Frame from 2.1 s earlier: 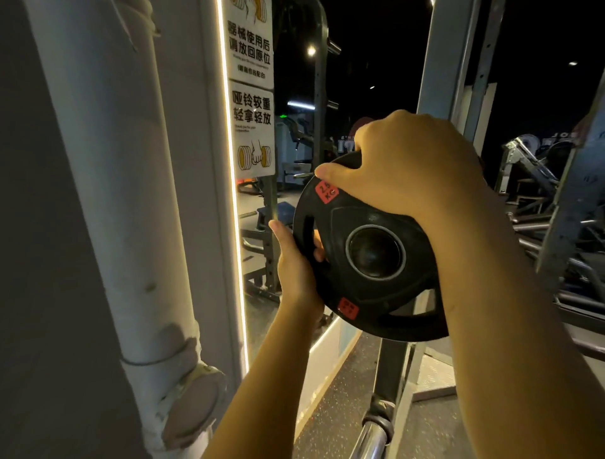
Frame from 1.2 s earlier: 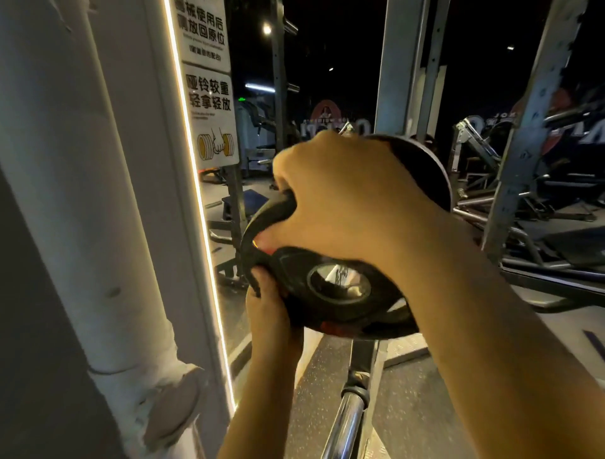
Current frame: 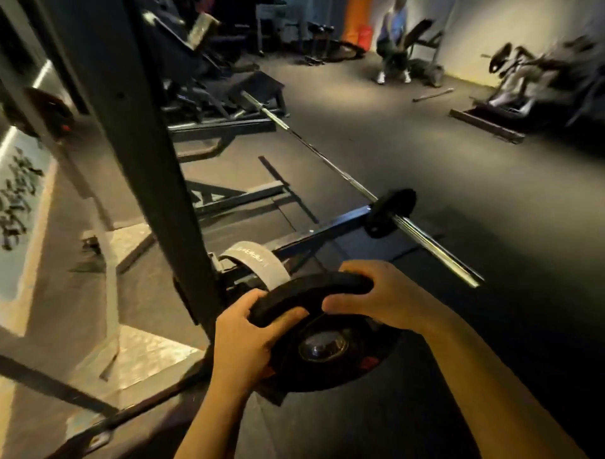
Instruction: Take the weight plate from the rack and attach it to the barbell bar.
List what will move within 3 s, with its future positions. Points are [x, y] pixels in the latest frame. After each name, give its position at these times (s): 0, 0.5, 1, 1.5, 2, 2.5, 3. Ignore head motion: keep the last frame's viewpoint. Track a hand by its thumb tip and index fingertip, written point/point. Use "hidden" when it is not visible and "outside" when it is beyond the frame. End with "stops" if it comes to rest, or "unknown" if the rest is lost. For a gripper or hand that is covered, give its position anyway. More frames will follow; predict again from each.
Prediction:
small black 2.5 kg weight plate: [323, 333] [461, 297] [484, 270] [494, 283] [489, 285] [481, 267] [473, 275]
left hand: [303, 311]/[288, 301] [450, 292]/[439, 282] [477, 272]/[471, 266] [488, 299]/[487, 287] [485, 302]/[482, 291] [479, 274]/[476, 269] [439, 268]/[433, 283]
right hand: [320, 309]/[331, 297] [476, 303]/[471, 286] [500, 282]/[489, 268] [510, 285]/[493, 275] [502, 282]/[485, 274] [488, 268]/[479, 262] [480, 252]/[478, 264]

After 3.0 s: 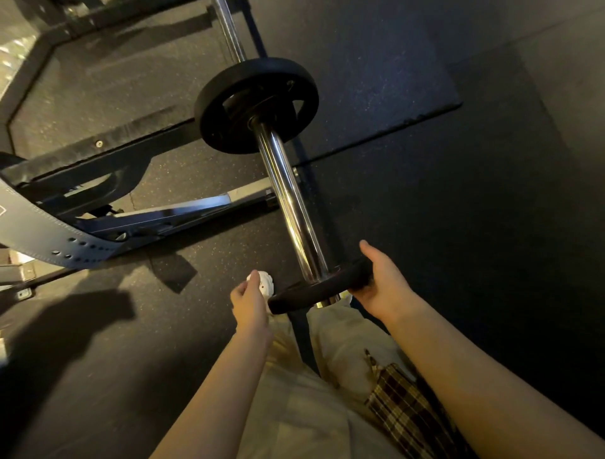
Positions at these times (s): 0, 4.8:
small black 2.5 kg weight plate: [320, 288] [251, 109]
left hand: [257, 272]/[254, 282] [204, 120]/[223, 129]
right hand: [357, 248]/[357, 259] [313, 84]/[319, 104]

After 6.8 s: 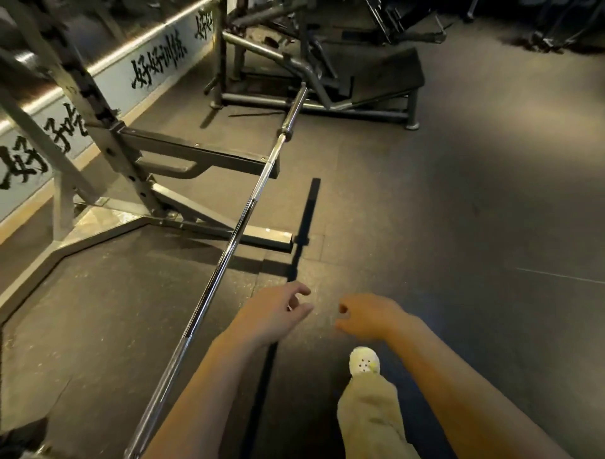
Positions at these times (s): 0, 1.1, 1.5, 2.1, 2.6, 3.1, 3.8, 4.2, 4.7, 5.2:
left hand: [315, 303]/[315, 286] [362, 80]/[356, 80] [365, 47]/[360, 48] [311, 24]/[305, 27] [262, 9]/[257, 12] outside [140, 11]/[143, 11] [85, 22]/[87, 28] [32, 38]/[36, 53] [13, 48]/[5, 57]
right hand: [333, 321]/[337, 312] [381, 74]/[378, 80] [371, 43]/[369, 48] [318, 21]/[319, 24] [257, 4]/[256, 7] outside [139, 11]/[145, 12] [78, 18]/[83, 19] [13, 21]/[10, 30] outside

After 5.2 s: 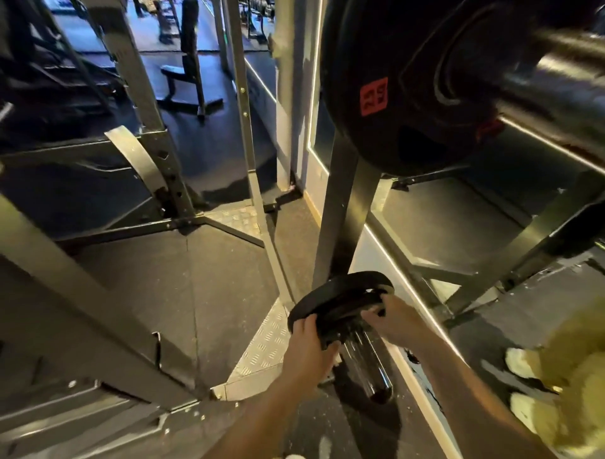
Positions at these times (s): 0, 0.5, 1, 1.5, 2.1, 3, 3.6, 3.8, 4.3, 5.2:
small black 2.5 kg weight plate: [348, 317] [347, 316] [356, 313] [352, 321] [342, 324] [357, 323] [343, 333] [344, 331] [356, 324] [367, 338]
left hand: [338, 337]/[316, 309] [349, 337]/[322, 310] [362, 339]/[346, 298] [340, 341]/[328, 305] [318, 336]/[315, 329] [359, 311]/[356, 306] [330, 343]/[318, 319] [331, 340]/[322, 319] [362, 325]/[352, 303] [366, 347]/[355, 319]
right hand: [362, 310]/[373, 305] [364, 308]/[373, 284] [380, 315]/[382, 295] [375, 303]/[367, 288] [363, 313]/[352, 297] [386, 328]/[378, 296] [352, 328]/[342, 308] [357, 327]/[347, 307] [382, 329]/[379, 313] [395, 346]/[392, 336]

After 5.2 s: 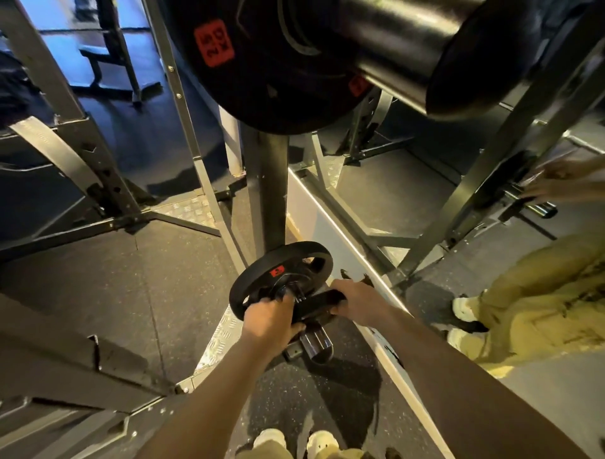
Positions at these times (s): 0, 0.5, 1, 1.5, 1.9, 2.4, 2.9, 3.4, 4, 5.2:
small black 2.5 kg weight plate: [310, 307] [292, 327] [314, 324] [302, 344] [311, 341] [355, 401] [410, 269] [424, 87] [410, 82] [333, 41]
left hand: [304, 314]/[293, 289] [290, 343]/[278, 328] [311, 331]/[298, 319] [297, 364]/[290, 357] [308, 359]/[292, 348] [336, 397]/[329, 378] [451, 265]/[414, 231] unknown
right hand: [331, 309]/[328, 300] [307, 311]/[299, 294] [332, 319]/[331, 306] [320, 330]/[317, 319] [333, 332]/[329, 324] [372, 391]/[376, 378] [510, 276]/[530, 240] unknown

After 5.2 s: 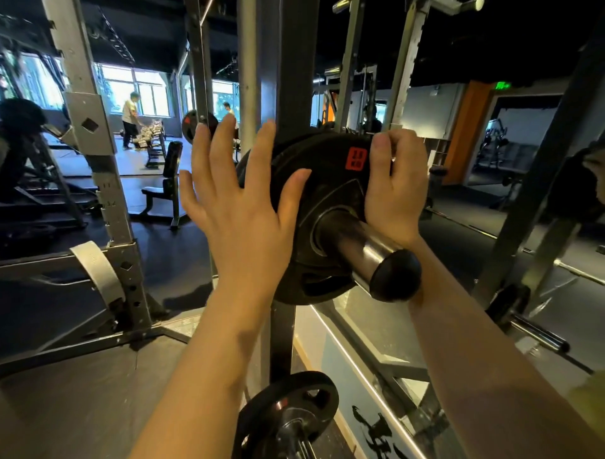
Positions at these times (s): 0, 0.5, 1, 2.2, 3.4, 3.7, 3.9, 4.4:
small black 2.5 kg weight plate: [329, 222] [323, 216] [341, 261] stops
larger black weight plate: [287, 418] [287, 418] [287, 418] [279, 423] [271, 439] [272, 442] [298, 432] [291, 449]
left hand: [297, 164]/[263, 127] [282, 171]/[267, 139] [264, 312]/[227, 283] outside/[245, 448] outside outside outside/[272, 444] outside

